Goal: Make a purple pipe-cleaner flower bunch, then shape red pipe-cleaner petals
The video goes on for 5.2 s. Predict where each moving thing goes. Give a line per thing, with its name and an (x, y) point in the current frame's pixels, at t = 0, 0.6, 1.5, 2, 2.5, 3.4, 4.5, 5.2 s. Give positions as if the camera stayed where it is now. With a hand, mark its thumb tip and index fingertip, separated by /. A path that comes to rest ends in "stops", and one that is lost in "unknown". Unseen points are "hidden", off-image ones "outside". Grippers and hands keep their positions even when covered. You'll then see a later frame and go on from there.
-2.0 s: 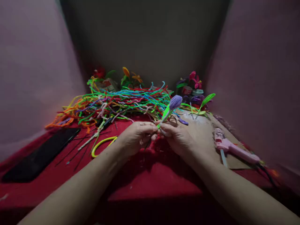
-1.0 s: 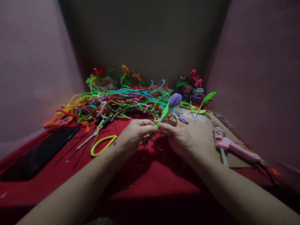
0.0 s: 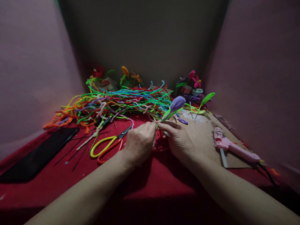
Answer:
left hand: (155, 130)/(155, 130) (153, 127)/(155, 131) (156, 130)/(159, 132) (160, 128)/(160, 127) (155, 127)/(157, 131) (159, 127)/(162, 130) (158, 128)/(155, 139) (159, 127)/(160, 133)

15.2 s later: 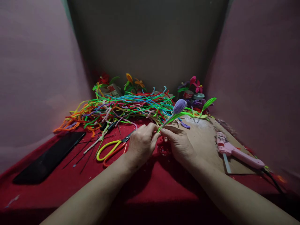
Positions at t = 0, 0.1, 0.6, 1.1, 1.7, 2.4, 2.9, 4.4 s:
left hand: (158, 133)/(157, 133) (156, 132)/(156, 135) (160, 131)/(160, 135) (165, 133)/(161, 139) (162, 130)/(159, 136) (161, 130)/(159, 136) (159, 133)/(161, 138) (162, 133)/(159, 138)

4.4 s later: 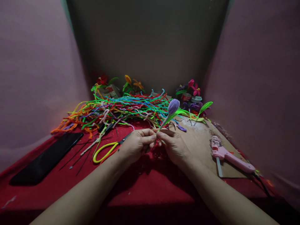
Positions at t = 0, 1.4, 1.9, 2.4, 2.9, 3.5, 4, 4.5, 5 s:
purple pipe-cleaner flower with green leaf: (169, 116) (169, 115) (169, 113) (171, 116) (167, 113) (168, 115) (168, 116) (164, 111) (167, 108)
left hand: (158, 138)/(155, 142) (156, 137)/(156, 142) (159, 136)/(162, 135) (158, 139)/(158, 141) (158, 135)/(155, 142) (158, 136)/(154, 146) (156, 139)/(155, 146) (155, 136)/(152, 143) (153, 133)/(151, 140)
right hand: (158, 134)/(156, 132) (158, 133)/(156, 132) (159, 134)/(157, 131) (159, 134)/(160, 133) (158, 135)/(155, 133) (158, 136)/(158, 134) (156, 139)/(154, 134) (154, 133)/(154, 133) (150, 133)/(148, 130)

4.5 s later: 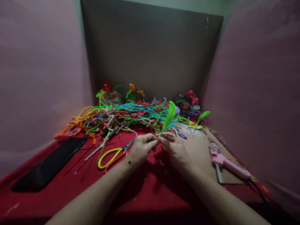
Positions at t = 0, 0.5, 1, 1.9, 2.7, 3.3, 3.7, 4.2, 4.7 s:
purple pipe-cleaner flower with green leaf: (169, 118) (172, 116) (169, 114) (168, 118) (169, 119) (171, 118) (159, 117) (155, 126) (153, 136)
small pale green tape roll: hidden hidden (159, 144) hidden hidden hidden hidden hidden (167, 157)
left hand: (161, 141)/(158, 148) (160, 139)/(157, 146) (158, 137)/(160, 140) (158, 140)/(156, 144) (159, 141)/(158, 146) (161, 143)/(160, 142) (157, 139)/(153, 143) (154, 146)/(151, 151) (138, 145)/(137, 143)
right hand: (160, 138)/(160, 139) (157, 138)/(155, 136) (157, 132)/(154, 129) (156, 137)/(157, 136) (159, 139)/(156, 137) (160, 137)/(162, 137) (155, 139)/(153, 137) (157, 149)/(153, 149) (162, 150)/(164, 154)

